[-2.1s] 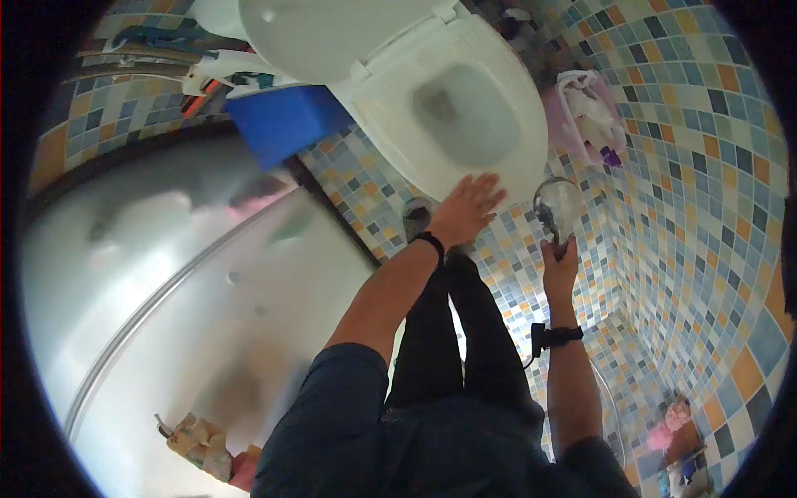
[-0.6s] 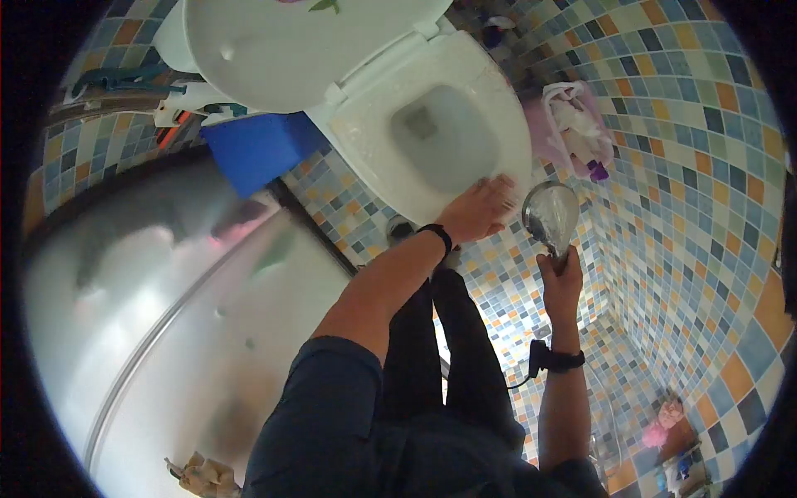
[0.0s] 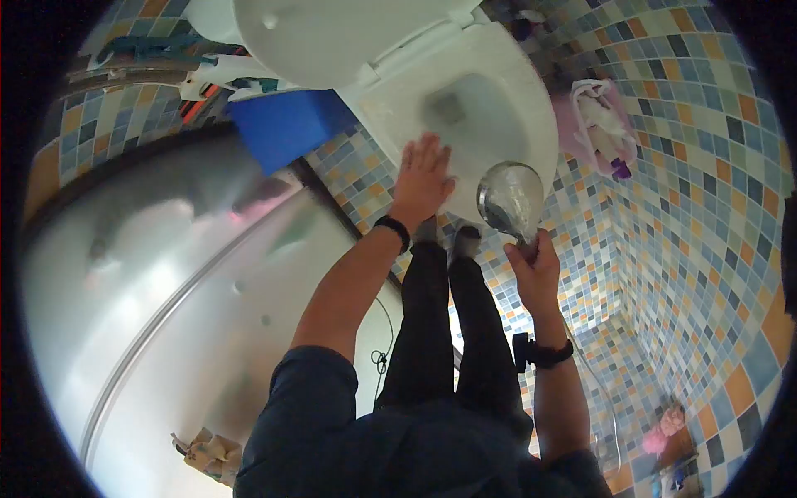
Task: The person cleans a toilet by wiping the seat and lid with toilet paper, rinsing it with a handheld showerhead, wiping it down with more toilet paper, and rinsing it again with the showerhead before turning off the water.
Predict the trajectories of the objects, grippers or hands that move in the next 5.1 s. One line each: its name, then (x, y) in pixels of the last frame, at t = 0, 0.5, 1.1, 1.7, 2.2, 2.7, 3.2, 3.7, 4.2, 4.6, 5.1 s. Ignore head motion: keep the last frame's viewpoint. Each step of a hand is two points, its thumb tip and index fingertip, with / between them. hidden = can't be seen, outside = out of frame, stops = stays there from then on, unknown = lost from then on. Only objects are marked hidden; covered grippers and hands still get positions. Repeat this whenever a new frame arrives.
chrome handheld showerhead: (512, 203) (583, 155) (500, 188) (597, 101) (542, 130) (568, 263) (548, 140) (586, 209) (549, 182) (555, 154) (397, 240)
white toilet lid with purple flower sticker: (349, 21) (349, 21) (349, 21) (349, 21) (349, 21) (349, 21) (349, 21) outside outside outside outside
left hand: (452, 179)/(448, 149) (528, 203)/(528, 166) (440, 178)/(441, 148) (453, 107)/(458, 74) (472, 69)/(525, 81) (567, 299)/(576, 224) (554, 173)/(528, 116) outside (259, 18)/outside (311, 63)/(280, 38) (293, 63)/(265, 21)
right hand: (509, 246)/(523, 240) (563, 201)/(578, 203) (499, 234)/(515, 226) (567, 157)/(588, 143) (517, 202)/(539, 195) (591, 100)/(550, 108) (511, 242)/(525, 200) (563, 296)/(579, 254) (536, 310)/(554, 240) (558, 267)/(574, 206) (445, 327)/(455, 276)

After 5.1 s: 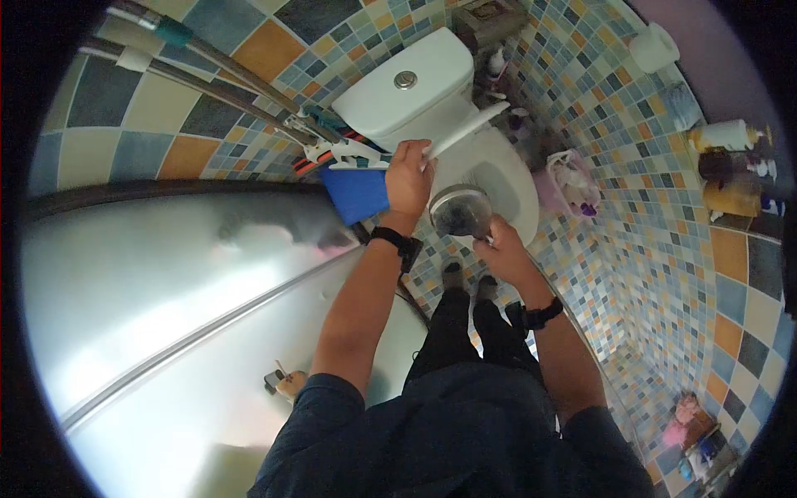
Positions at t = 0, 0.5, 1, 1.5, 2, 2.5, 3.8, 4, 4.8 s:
chrome handheld showerhead: (462, 213) (492, 204) (457, 220) (465, 215) (491, 210) (527, 198) (538, 223) (544, 223) (496, 192)
white toilet lid with purple flower sticker: (463, 132) (447, 114) (440, 113) (439, 115) (439, 114) (438, 114) (456, 167) (456, 167) (465, 182)
left hand: (432, 160)/(427, 146) (402, 139)/(395, 128) (406, 163)/(411, 139) (407, 175)/(405, 156) (402, 182)/(402, 162) (443, 143)/(448, 144) (461, 212)/(460, 193) (461, 212)/(459, 194) (482, 237)/(485, 222)
right hand: (478, 242)/(480, 225) (501, 233)/(506, 220) (475, 252)/(474, 234) (478, 248)/(477, 228) (493, 243)/(489, 226) (513, 233)/(516, 221) (535, 251)/(536, 238) (538, 255)/(539, 242) (502, 228)/(506, 219)

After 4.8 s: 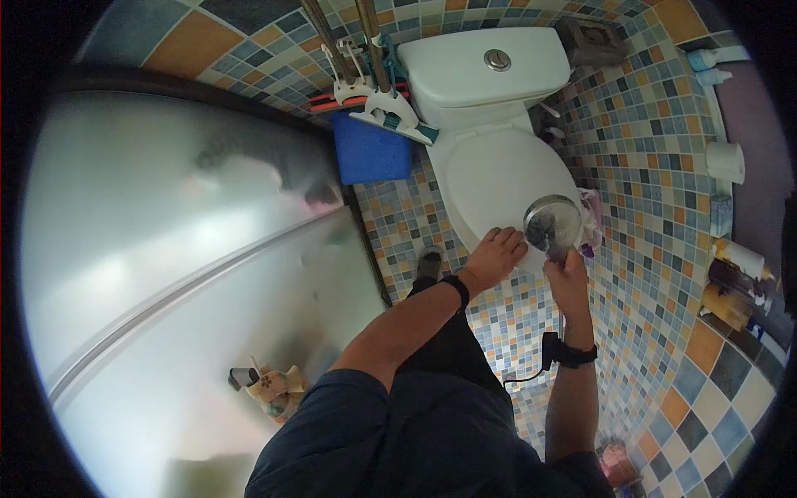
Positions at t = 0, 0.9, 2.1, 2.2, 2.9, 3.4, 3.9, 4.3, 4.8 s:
chrome handheld showerhead: (554, 225) (583, 276) (559, 231) (564, 228) (504, 272) (484, 255) (496, 250) (508, 268) (546, 276)
white toilet lid with purple flower sticker: (511, 193) (521, 175) (515, 125) stops
left hand: (513, 259)/(523, 246) (510, 217)/(516, 196) (474, 234)/(477, 202) (475, 236)/(476, 204) (471, 243)/(474, 218) (471, 195)/(471, 193) (469, 194)/(471, 172) (482, 254)/(493, 239) (534, 254)/(545, 249)
right hand: (548, 264)/(553, 255) (559, 301)/(564, 289) (551, 261)/(555, 253) (556, 256)/(561, 247) (505, 293)/(511, 287) (490, 276)/(496, 265) (499, 270)/(501, 256) (511, 288)/(514, 271) (538, 295)/(543, 287)

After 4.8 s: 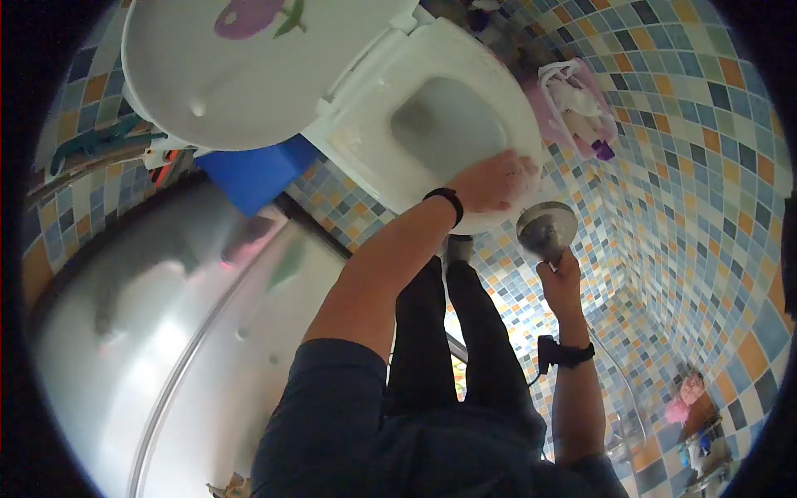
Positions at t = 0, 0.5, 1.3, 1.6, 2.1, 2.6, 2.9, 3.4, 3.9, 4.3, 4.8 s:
chrome handheld showerhead: (547, 232) (551, 213) (556, 201) (532, 218) (508, 247) (467, 246) (542, 239) (545, 285) (539, 372) (635, 452) (653, 456)
left hand: (515, 201)/(531, 187) (463, 73)/(459, 38) (455, 104)/(474, 77) (384, 131)/(396, 105) (467, 182)/(486, 176) (416, 209)/(423, 192) (393, 185)/(405, 179) (410, 212)/(419, 204) (531, 426)/(535, 370) (633, 463)/(648, 435) (651, 462)/(661, 447)
right hand: (542, 266)/(546, 251) (546, 247)/(550, 230) (551, 242)/(551, 220) (534, 259)/(536, 233) (514, 294)/(518, 273) (484, 300)/(491, 269) (535, 292)/(542, 269) (538, 338)/(543, 310) (531, 393)/(550, 363) (668, 425)/(666, 416) (621, 424)/(624, 420)

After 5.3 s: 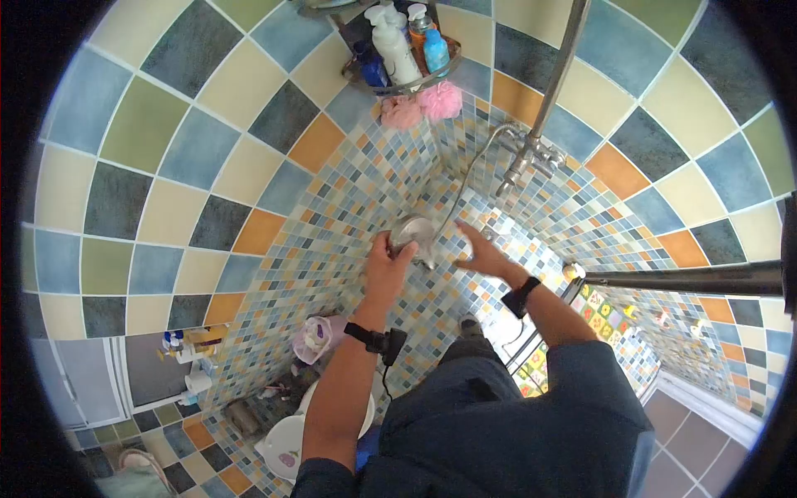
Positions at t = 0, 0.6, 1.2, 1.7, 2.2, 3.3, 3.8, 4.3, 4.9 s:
chrome handheld showerhead: (413, 238) (557, 165) (511, 134) (515, 136) (521, 135) (525, 138) (442, 221) hidden hidden
left hand: (411, 246)/(397, 235) (475, 253)/(461, 214) (319, 365)/(320, 362) (312, 422)/(315, 419) (323, 451)/(327, 449) (341, 473)/(342, 472) (326, 462)/(320, 463) (320, 465)/(308, 462) (329, 473)/(317, 473)
right hand: (455, 262)/(457, 221) (562, 226)/(564, 219) (550, 154)/(555, 146) (535, 157)/(543, 148) (536, 156)/(544, 146) (538, 153)/(551, 149) (417, 334)/(420, 331) (331, 422)/(332, 414) (271, 432)/(256, 429)

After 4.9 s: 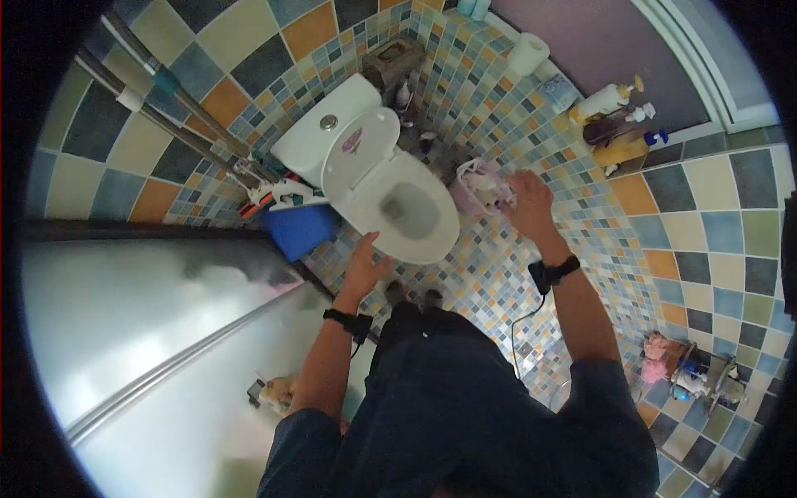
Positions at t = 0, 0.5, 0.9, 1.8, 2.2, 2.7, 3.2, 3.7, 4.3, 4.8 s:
white toilet paper roll: (528, 54) (526, 54) (516, 60) (408, 247) (413, 276) (439, 287) (417, 269) (429, 299) (425, 261) (387, 239)
left hand: (391, 260)/(378, 231) (350, 273)/(336, 254) (355, 277)/(341, 260) (414, 275)/(402, 244) (386, 300)/(407, 256) (393, 289)/(431, 267) (381, 290)/(422, 251) (399, 305)/(424, 278) (398, 271)/(422, 253) (347, 265)/(368, 236)
right hand: (505, 205)/(509, 177) (523, 58)/(541, 42) (517, 60)/(530, 49) (447, 274)/(446, 241) (459, 270)/(455, 249) (510, 269)/(497, 262) (483, 274)/(492, 238) (497, 217)/(477, 207) (492, 310)/(478, 270) (457, 287)/(444, 277)

